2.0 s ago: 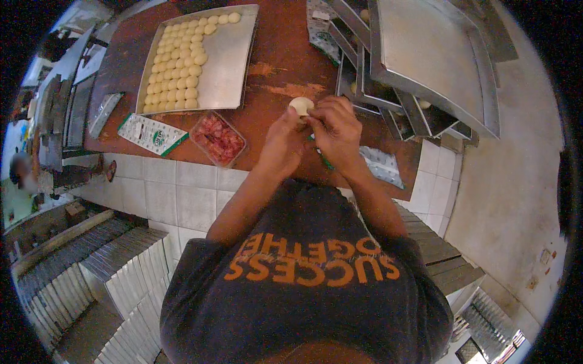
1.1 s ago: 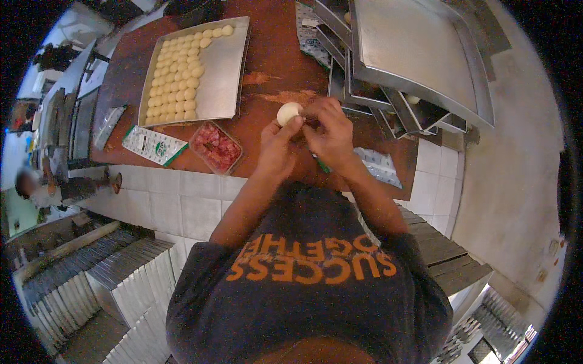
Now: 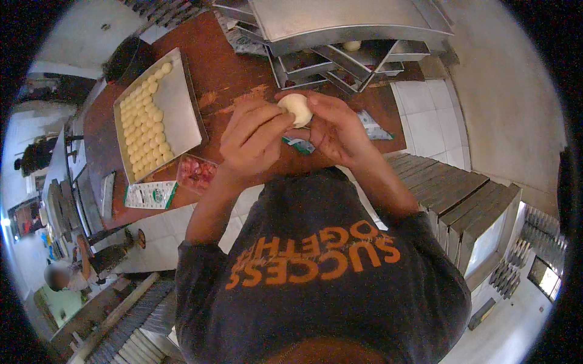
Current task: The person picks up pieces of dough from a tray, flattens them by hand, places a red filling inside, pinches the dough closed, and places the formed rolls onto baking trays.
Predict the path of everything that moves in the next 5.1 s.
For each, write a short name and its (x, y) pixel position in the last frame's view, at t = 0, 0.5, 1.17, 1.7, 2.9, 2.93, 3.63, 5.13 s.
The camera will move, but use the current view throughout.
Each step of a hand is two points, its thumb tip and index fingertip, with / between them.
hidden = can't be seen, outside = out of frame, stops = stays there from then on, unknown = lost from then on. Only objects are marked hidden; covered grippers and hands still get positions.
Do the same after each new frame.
pale dough ball: (295, 110) (304, 104) (298, 18) stops
pale dough ball: (167, 67) (167, 67) (167, 67) (163, 73) (274, 133) (274, 133) (250, 101) (243, 116)
white and green filling pouch: (366, 127) (366, 127) (366, 127) (366, 127) (326, 132) (325, 132) (311, 133) (311, 133)
left hand: (289, 127)/(290, 116) (271, 125)/(244, 104) (195, 130)/(191, 125) (164, 70)/(156, 79) (270, 130)/(272, 131) (267, 130)/(269, 130) (233, 114)/(252, 101) (252, 114)/(254, 108)
right hand: (315, 92)/(287, 96) (309, 95)/(295, 92) (318, 9)/(313, 6) (311, 161)/(311, 157) (325, 141)/(302, 127) (325, 141)/(302, 127) (262, 107)/(262, 95) (259, 116)/(256, 107)

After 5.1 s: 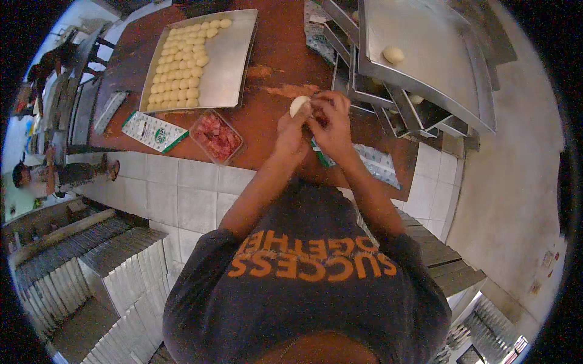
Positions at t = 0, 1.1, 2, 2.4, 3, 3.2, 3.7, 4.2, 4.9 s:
pale dough ball: (300, 106) (313, 109) (310, 103) (365, 121) (370, 125) (380, 133) (440, 76) stops
pale dough ball: (211, 33) (211, 33) (211, 33) (211, 33) (211, 33) (211, 33) (211, 33) (215, 33) (286, 126)
white and green filling pouch: (369, 162) (369, 162) (369, 162) (369, 162) (369, 162) (369, 162) (369, 162) (369, 162) (351, 155)
left hand: (308, 108)/(311, 104) (320, 111)/(321, 106) (321, 114)/(317, 98) (342, 130)/(356, 123) (363, 132)/(369, 116) (328, 125)/(324, 108) (264, 109)/(261, 101) (217, 39)/(208, 35) (283, 139)/(283, 129)
right hand: (315, 114)/(318, 105) (324, 120)/(326, 111) (345, 123)/(348, 112) (377, 116)/(363, 104) (378, 120)/(363, 114) (392, 131)/(383, 120) (453, 80)/(452, 73) (349, 138)/(352, 135) (344, 167)/(341, 144)

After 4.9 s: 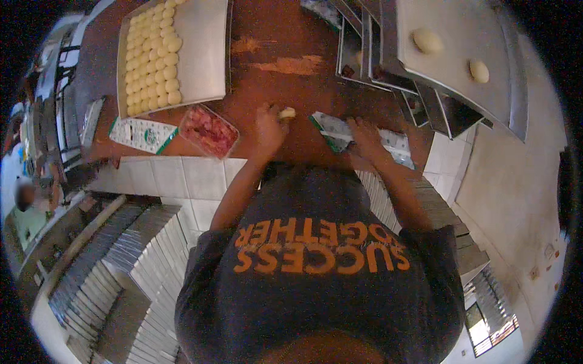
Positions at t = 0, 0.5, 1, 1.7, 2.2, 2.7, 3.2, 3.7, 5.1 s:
pale dough ball: (286, 113) (303, 112) (294, 105) (318, 106) (314, 109) (299, 124) (298, 115) (307, 114) (406, 162)
white and green filling pouch: (363, 139) (355, 134) (354, 130) (377, 129) stops
left hand: (284, 123)/(283, 111) (303, 107)/(300, 110) (282, 98)/(293, 96) (298, 94)/(320, 88) (316, 105)/(321, 98) (305, 114)/(307, 103) (305, 107)/(313, 100) (315, 110)/(318, 99) (391, 166)/(409, 171)
right hand: (354, 144)/(349, 119) (352, 139)/(343, 123) (348, 138)/(341, 117) (321, 104)/(324, 90) (326, 116)/(329, 107) (315, 123)/(317, 115) (317, 121)/(317, 114) (324, 115)/(327, 107) (405, 149)/(398, 135)

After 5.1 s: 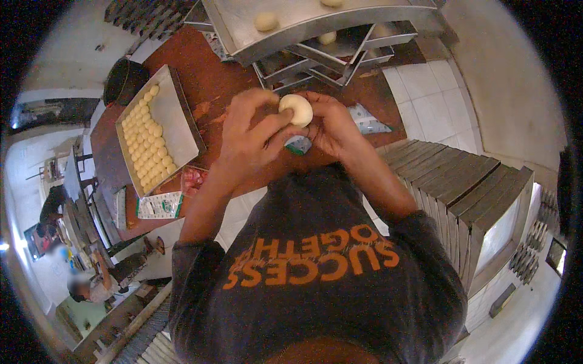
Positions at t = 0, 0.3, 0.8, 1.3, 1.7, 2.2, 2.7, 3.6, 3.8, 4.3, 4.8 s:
pale dough ball: (296, 110) (288, 106) (281, 108) outside outside stops
pale dough ball: (154, 90) (154, 90) (154, 90) (154, 90) (154, 90) (154, 93) (222, 132) (268, 135) (266, 135) (249, 131) (249, 114)
white and green filling pouch: (357, 122) (357, 122) (357, 122) (357, 122) (357, 122) (357, 122) (357, 122) (329, 132) (329, 130) (348, 122) (348, 122)
left hand: (284, 122)/(289, 112) (276, 121)/(279, 111) (256, 130)/(235, 116) (241, 143)/(228, 134) (210, 139)/(203, 133) (162, 93)/(154, 97) (222, 135)/(222, 130) (265, 134)/(267, 136) (262, 129)/(268, 129) (237, 133)/(250, 124) (244, 109)/(258, 101)
right hand: (302, 103)/(288, 98) (302, 91)/(286, 94) (289, 93)/(274, 99) outside outside (295, 153)/(292, 143) (310, 134)/(307, 123) (320, 140)/(302, 130) (324, 141)/(302, 130) (259, 121)/(260, 115) (257, 122)/(257, 111)

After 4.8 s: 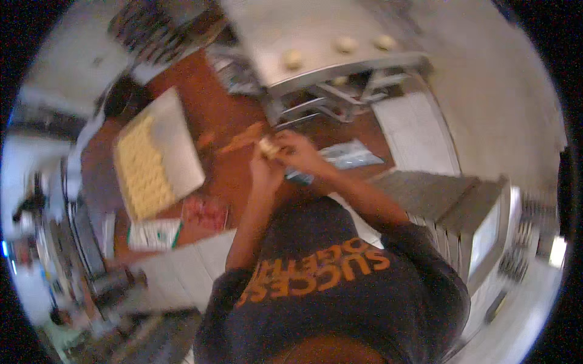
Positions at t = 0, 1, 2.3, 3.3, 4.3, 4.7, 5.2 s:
pale dough ball: (269, 147) (318, 129) (290, 131) (348, 122) (342, 133) (310, 47) (278, 29)
left hand: (259, 142)/(272, 136) (296, 128)/(311, 127) (286, 140)/(294, 133) (350, 130)/(341, 119) (335, 141)/(328, 123) (238, 172)/(222, 162) (182, 185)/(180, 180)
right hand: (273, 154)/(272, 144) (315, 145)/(319, 137) (304, 147)/(303, 137) (360, 136)/(365, 127) (353, 120)/(338, 123) (314, 50)/(304, 35) (288, 17)/(273, 17)

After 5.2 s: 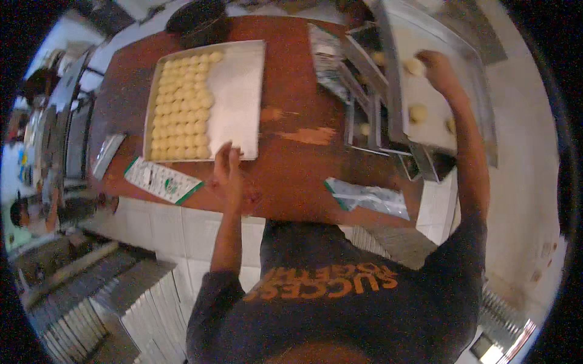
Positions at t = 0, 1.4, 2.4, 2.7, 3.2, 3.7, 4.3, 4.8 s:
pale dough ball: (216, 56) (302, 179) (320, 166) (328, 155) (325, 158) (330, 162) (357, 181) (395, 193)
white and green filling pouch: (367, 197) (365, 195) (370, 199) (378, 204) stops
left hand: (233, 152)/(231, 145) (305, 182)/(302, 180) (315, 163)/(319, 159) (314, 161)/(322, 153) (317, 152)/(327, 147) (340, 159)/(339, 155) (364, 181)/(363, 174) (403, 191)/(400, 185)
right hand: (431, 65)/(417, 53) (353, 198)/(349, 180) (348, 190)/(346, 173) (336, 159)/(337, 150) (332, 164)/(333, 153) (339, 174)/(342, 161) (365, 186)/(370, 175) (403, 200)/(409, 192)

